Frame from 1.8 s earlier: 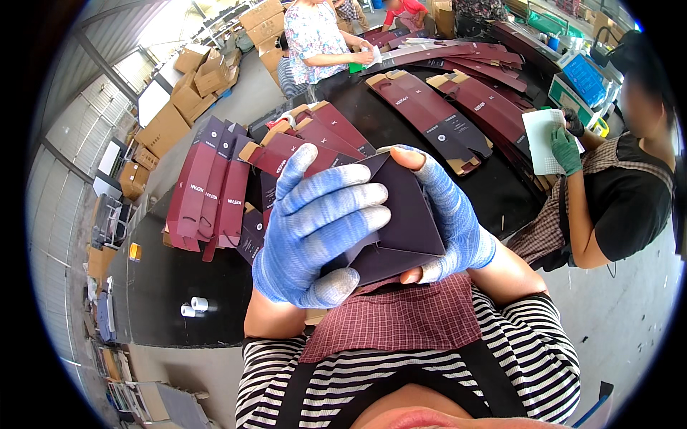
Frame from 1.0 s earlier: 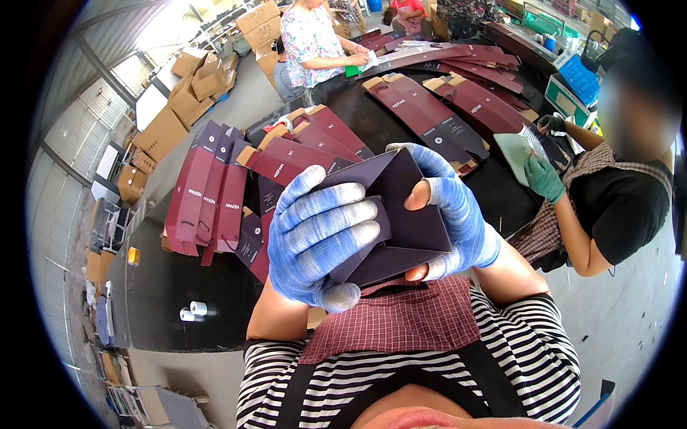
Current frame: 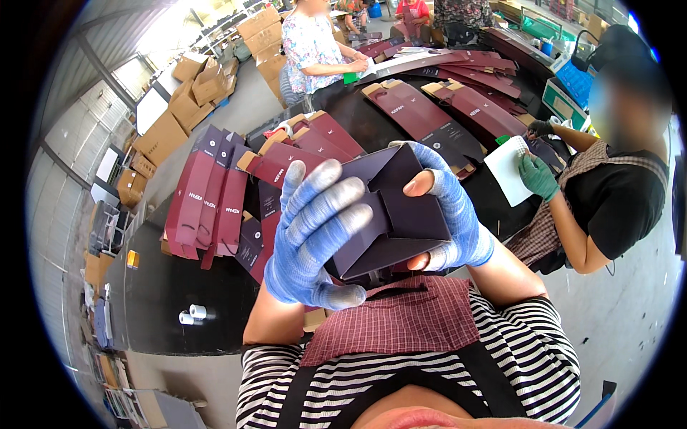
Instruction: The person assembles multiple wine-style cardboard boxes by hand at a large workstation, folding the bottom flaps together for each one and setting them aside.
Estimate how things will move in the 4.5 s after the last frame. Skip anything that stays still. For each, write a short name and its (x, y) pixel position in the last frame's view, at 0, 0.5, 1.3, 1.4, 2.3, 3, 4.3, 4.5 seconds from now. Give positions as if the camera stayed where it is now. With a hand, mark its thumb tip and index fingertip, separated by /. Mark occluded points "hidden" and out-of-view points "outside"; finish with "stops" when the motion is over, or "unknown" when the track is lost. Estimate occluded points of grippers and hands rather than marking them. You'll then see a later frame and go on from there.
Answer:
maroon and purple wine box: (382, 212) (372, 210) (379, 214) (380, 213) (503, 170) (238, 169) hidden hidden
left hand: (368, 298)/(364, 206) (379, 286)/(346, 187) (384, 283)/(361, 209) (385, 283)/(362, 208) (411, 268)/(380, 200) (242, 227)/(211, 202) unknown
right hand: (408, 279)/(404, 193) (428, 281)/(421, 137) (407, 276)/(412, 155) (407, 275)/(413, 154) (601, 189)/(578, 139) (446, 226)/(454, 209) (440, 257)/(450, 239) (440, 256)/(451, 240)

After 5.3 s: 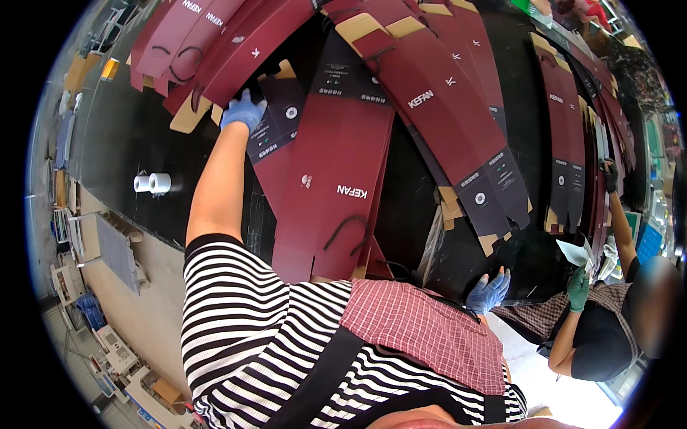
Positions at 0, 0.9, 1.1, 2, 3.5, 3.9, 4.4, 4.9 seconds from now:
maroon and purple wine box: (442, 127) (442, 127) (442, 127) (467, 143) (548, 303) (634, 334) (590, 304) (613, 379)
flat maroon box blank: (275, 161) (402, 215) (393, 223) hidden hidden hidden hidden hidden
flat maroon box blank with handle: (338, 172) (361, 167) (365, 172) (387, 194) outside stops
left hand: (263, 100)/(244, 88) (344, 98)/(338, 85) (337, 136)/(325, 115) (354, 171)/(326, 146) (473, 235)/(512, 224) unknown
right hand: (487, 275)/(504, 267) (477, 277)/(497, 269) (474, 271)/(494, 263) (493, 209)/(514, 194) (558, 331)/(563, 311) (621, 380)/(649, 330) (581, 394)/(611, 320) unknown

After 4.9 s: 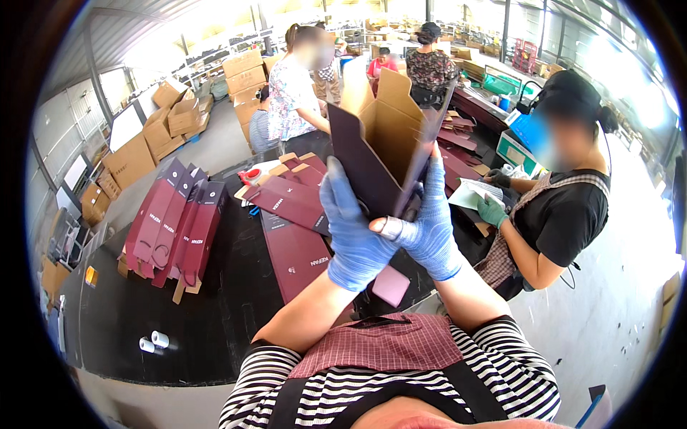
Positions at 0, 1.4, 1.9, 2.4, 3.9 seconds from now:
maroon and purple wine box: (386, 172) (407, 213) (410, 224) (406, 232) (411, 237)
left hand: (413, 206)/(329, 161) (410, 267)/(379, 176) (409, 272)/(373, 180) (392, 235)/(369, 163) (400, 253)/(410, 221)
right hand: (371, 233)/(428, 140) (442, 248)/(432, 182) (435, 255)/(424, 219) (435, 256)/(423, 223) (424, 285)/(430, 186)

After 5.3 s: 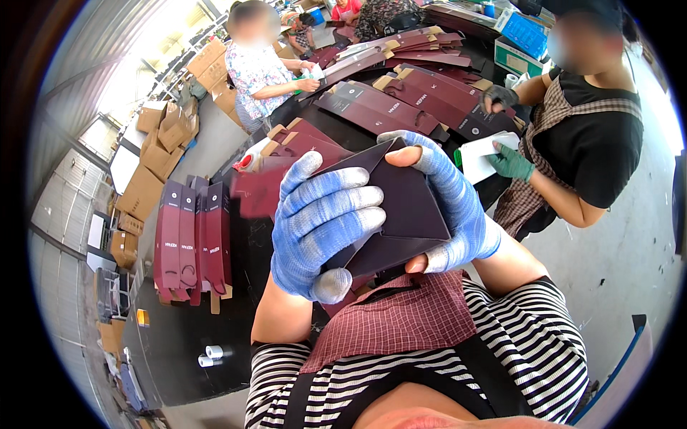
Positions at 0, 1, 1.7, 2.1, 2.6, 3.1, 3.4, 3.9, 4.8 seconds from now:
maroon and purple wine box: (386, 209) (428, 138) (188, 215) (192, 253) stops
maroon and purple wine box: hidden (305, 205) (305, 205) (305, 205) (310, 205) (265, 111) (279, 118) (358, 143) (354, 177)
left hand: (356, 273)/(378, 209) (411, 248)/(364, 182) (193, 255)/(160, 240) (288, 249)/(272, 230) (345, 218)/(340, 195) (241, 143)/(239, 133) (230, 174)/(235, 146) (403, 270)/(319, 175) (349, 228)/(276, 134)
right hand: (408, 281)/(389, 157) (454, 172)/(437, 146) (446, 189)/(441, 181) (429, 251)/(429, 248) (432, 254)/(432, 249) (422, 204)/(420, 199) (387, 82)/(389, 55) (374, 118)/(347, 114) (389, 233)/(403, 88)

